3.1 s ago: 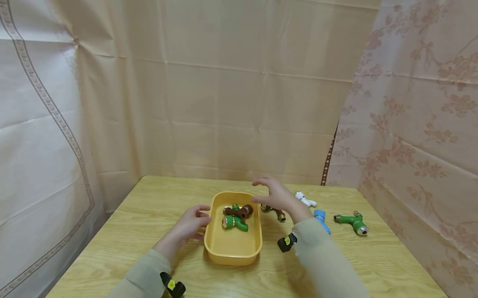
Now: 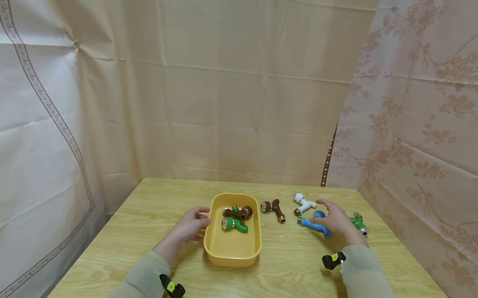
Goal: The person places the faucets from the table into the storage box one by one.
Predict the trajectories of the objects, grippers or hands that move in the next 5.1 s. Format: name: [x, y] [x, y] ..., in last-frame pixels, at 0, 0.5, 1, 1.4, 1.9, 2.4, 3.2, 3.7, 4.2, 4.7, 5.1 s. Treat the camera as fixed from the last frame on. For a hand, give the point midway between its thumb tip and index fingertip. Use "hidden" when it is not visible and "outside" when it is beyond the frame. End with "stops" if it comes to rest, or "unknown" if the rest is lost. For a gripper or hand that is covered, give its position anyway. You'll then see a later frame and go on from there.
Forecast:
blue faucet: [316, 224] [316, 224] [316, 222] [316, 222] [317, 223] [316, 222] [315, 219] [311, 213] [307, 209] [303, 205] [298, 203]
right hand: [313, 210] [312, 215] [312, 217] [313, 218] [313, 218] [312, 218] [311, 215] [308, 209] [305, 204] [300, 201] [295, 198]

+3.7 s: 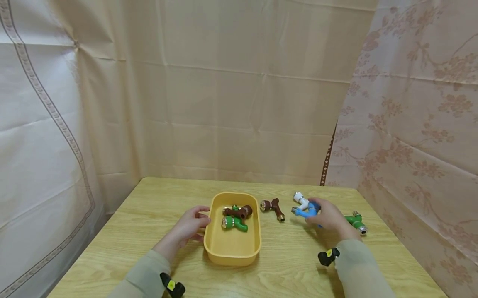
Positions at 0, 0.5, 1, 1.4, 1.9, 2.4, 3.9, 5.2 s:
blue faucet: [310, 212] [307, 208] [303, 203] [298, 201] [289, 200] [279, 198] [250, 197] [231, 204]
right hand: [307, 208] [304, 204] [299, 200] [295, 197] [285, 196] [276, 194] [247, 193] [229, 200]

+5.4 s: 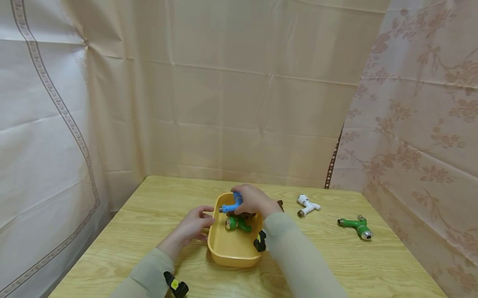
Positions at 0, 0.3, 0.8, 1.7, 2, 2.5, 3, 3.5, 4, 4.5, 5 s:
right hand: [233, 201] [232, 202] [234, 198] [245, 187] [251, 184] [263, 182] [271, 184] [277, 189] [283, 195] [284, 201] [285, 205]

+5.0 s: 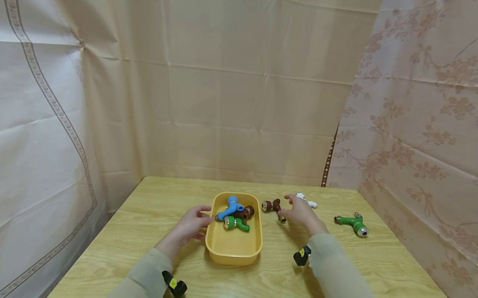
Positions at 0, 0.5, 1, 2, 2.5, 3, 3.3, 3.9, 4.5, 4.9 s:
brown faucet: [275, 208] [275, 208] [276, 207] [276, 207] [277, 205] [280, 203] [279, 201] [276, 196] [274, 195] [271, 195]
right hand: [282, 204] [281, 207] [275, 210] [278, 210] [280, 210] [283, 208] [282, 206] [279, 199] [276, 197] [274, 198]

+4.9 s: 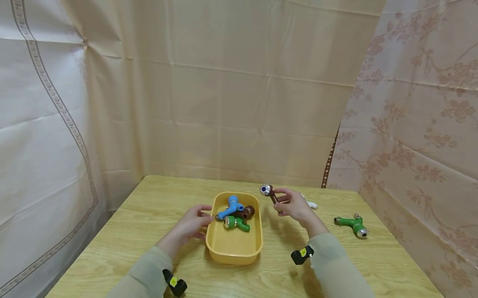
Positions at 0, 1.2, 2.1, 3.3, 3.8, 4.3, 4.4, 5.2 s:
brown faucet: [272, 195] [253, 198] [236, 212] [229, 238] stops
right hand: [274, 198] [258, 201] [241, 213] [234, 220] [236, 216] [241, 209] [242, 208] [258, 194]

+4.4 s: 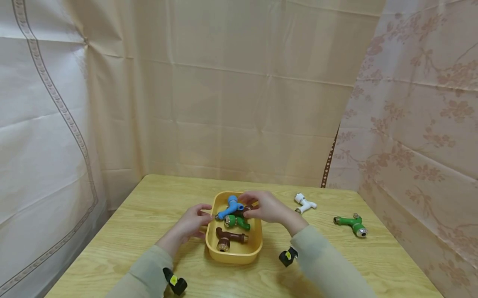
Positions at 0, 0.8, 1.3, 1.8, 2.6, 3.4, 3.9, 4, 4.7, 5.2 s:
white faucet: [305, 204] [305, 204] [305, 204] [305, 204] [305, 204] [304, 204] [304, 204] [304, 204] [299, 206] [285, 211]
right hand: [242, 208] [258, 194] [271, 188] [282, 188] [293, 195] [297, 204] [298, 209] [298, 209] [292, 211] [278, 212]

